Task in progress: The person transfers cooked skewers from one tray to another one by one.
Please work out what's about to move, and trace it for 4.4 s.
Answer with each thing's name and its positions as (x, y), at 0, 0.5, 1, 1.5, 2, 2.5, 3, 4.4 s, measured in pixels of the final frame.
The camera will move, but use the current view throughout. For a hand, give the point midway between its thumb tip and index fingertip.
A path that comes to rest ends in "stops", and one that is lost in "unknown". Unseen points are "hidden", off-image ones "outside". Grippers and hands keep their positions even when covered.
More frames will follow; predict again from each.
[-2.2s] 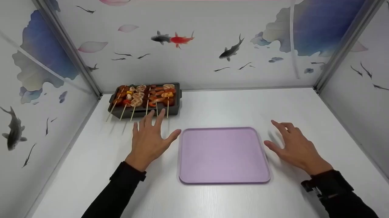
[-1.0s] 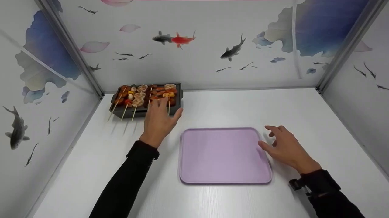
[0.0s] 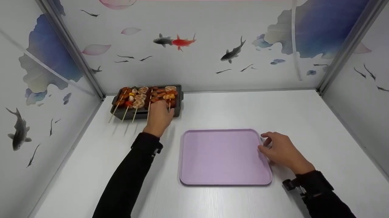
skewer with lotus root slices and mushroom: (170, 97) (170, 97) (170, 97) (170, 97) (170, 97) (172, 96) (180, 101) (208, 120)
left hand: (174, 111) (174, 113) (175, 113) (175, 113) (175, 113) (177, 114) (183, 121) (212, 144)

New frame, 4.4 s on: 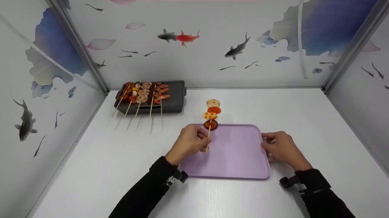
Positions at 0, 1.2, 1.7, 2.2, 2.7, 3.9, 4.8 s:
skewer with lotus root slices and mushroom: (210, 116) (235, 134) (242, 140) (246, 143) (250, 144) (254, 145) (253, 144)
left hand: (213, 140) (238, 160) (245, 167) (252, 171) (258, 173) (266, 174) (259, 169)

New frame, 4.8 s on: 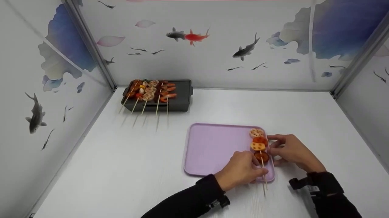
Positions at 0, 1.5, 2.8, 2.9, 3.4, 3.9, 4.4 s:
left hand: (265, 172) (239, 135) (193, 109) (190, 108) (175, 103) (166, 102) (163, 105)

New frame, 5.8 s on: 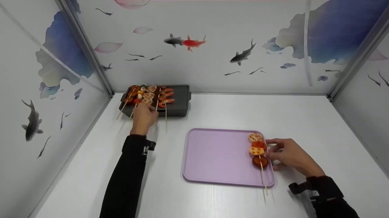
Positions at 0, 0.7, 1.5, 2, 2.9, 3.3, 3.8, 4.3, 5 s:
skewer with three dark curved sausages: (157, 97) (158, 97) (157, 95) (158, 94) (164, 96) (170, 95) (179, 96) (188, 99) (196, 105)
left hand: (158, 115) (159, 112) (157, 114) (155, 114) (166, 116) (171, 116) (179, 119) (188, 122) (196, 129)

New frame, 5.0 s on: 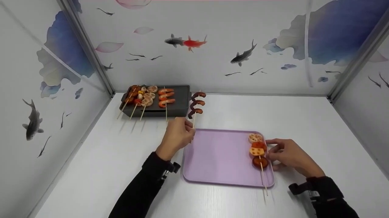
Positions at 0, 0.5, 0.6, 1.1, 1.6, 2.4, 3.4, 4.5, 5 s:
skewer with three dark curved sausages: (197, 105) (205, 111) (207, 113) (217, 120) (226, 130) (236, 141) (242, 144) stops
left hand: (196, 129) (204, 136) (206, 138) (214, 147) (222, 156) (232, 166) (242, 174) (254, 177) (254, 176)

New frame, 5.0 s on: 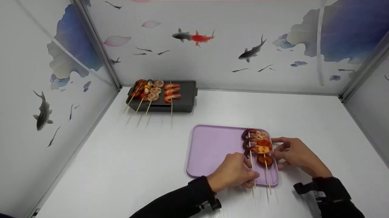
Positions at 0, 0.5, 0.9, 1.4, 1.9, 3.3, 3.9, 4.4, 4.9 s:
left hand: (258, 174) (258, 172) (255, 167) (251, 159) (244, 145) (211, 113) (193, 104) (184, 103) (177, 102)

